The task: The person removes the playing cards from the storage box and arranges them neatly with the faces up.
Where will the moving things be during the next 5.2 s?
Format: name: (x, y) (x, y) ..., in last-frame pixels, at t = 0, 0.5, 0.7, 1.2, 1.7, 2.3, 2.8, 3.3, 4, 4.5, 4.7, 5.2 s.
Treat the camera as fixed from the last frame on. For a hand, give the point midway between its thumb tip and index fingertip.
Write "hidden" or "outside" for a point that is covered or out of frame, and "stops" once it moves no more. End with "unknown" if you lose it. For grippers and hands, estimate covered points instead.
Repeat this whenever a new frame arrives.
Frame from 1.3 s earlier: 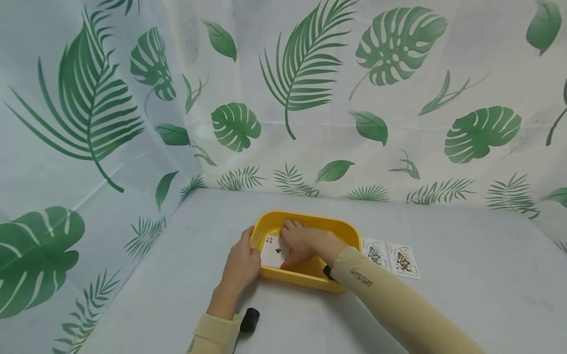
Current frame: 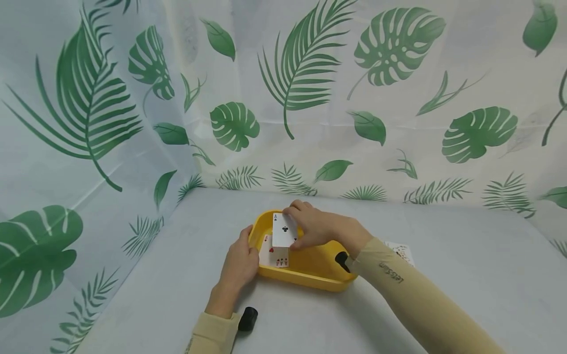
ace of clubs playing card: (285, 229) (295, 222) (300, 221) (315, 212) (332, 212) (359, 211) (373, 213) (387, 219) (408, 231) (423, 245) (429, 250) (434, 260)
right hand: (295, 230) (306, 223) (310, 221) (325, 214) (342, 213) (368, 213) (382, 216) (395, 222) (416, 234) (431, 248) (436, 253) (443, 262)

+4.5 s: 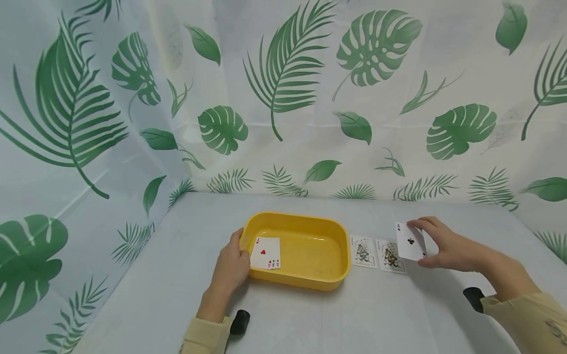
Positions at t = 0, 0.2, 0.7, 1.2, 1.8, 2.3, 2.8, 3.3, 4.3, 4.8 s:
ace of clubs playing card: (410, 241) (416, 246) (421, 255) (421, 260) stops
right hand: (418, 243) (424, 248) (431, 257) (430, 261) (430, 262) (431, 257) (428, 246) (414, 230) (341, 204) (312, 206)

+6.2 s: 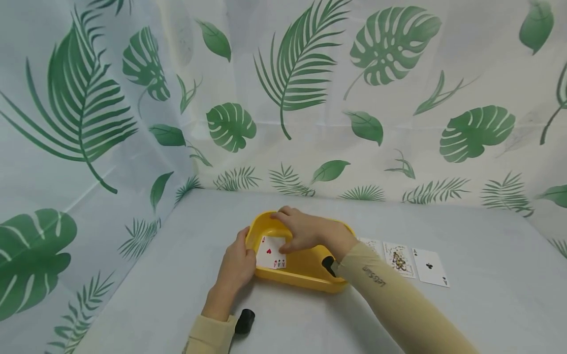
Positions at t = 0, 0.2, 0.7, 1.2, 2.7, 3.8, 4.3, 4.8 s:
ace of hearts playing card: (269, 252) (269, 252) (269, 252) (269, 252) (269, 249) (284, 236) (291, 228) (306, 222)
right hand: (284, 233) (282, 240) (280, 246) (280, 249) (281, 251) (294, 235) (302, 229) (317, 224)

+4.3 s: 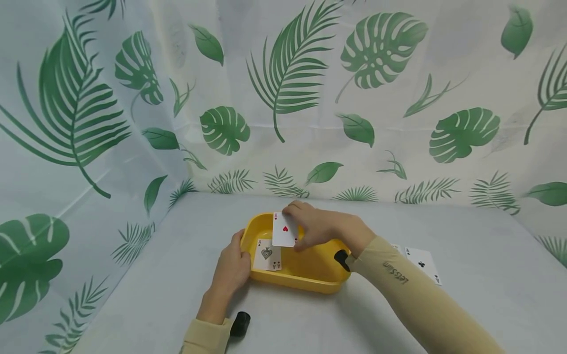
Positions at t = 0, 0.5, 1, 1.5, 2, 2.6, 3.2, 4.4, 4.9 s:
ace of hearts playing card: (285, 229) (300, 223) (319, 220) (342, 222) (357, 231) (369, 242) (373, 265) (369, 290) (370, 290)
right hand: (297, 230) (311, 224) (331, 222) (353, 225) (367, 234) (380, 245) (383, 267) (379, 293) (378, 293)

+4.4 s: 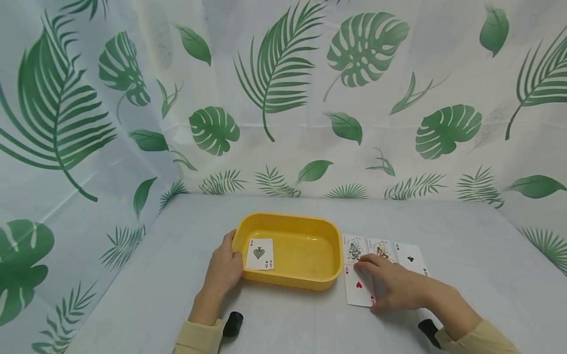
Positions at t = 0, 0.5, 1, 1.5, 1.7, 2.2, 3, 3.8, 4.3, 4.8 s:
right hand: (369, 288) (368, 288) (363, 260) (349, 233) (343, 228) (333, 222) (308, 216) (290, 216) (281, 221) (273, 228)

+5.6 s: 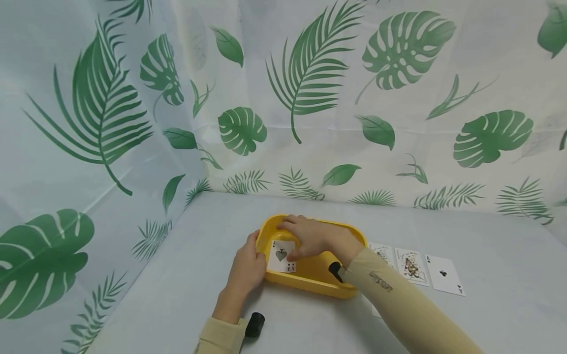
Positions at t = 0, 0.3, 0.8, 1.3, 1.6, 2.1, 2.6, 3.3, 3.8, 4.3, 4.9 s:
ace of spades playing card: (281, 255) (281, 255) (281, 255) (280, 255) (281, 255) (282, 252) (286, 245) (311, 239) (322, 238) (334, 231) (358, 225)
right hand: (291, 242) (288, 247) (286, 255) (286, 255) (287, 255) (289, 254) (293, 246) (317, 238) (329, 237) (341, 231) (365, 227)

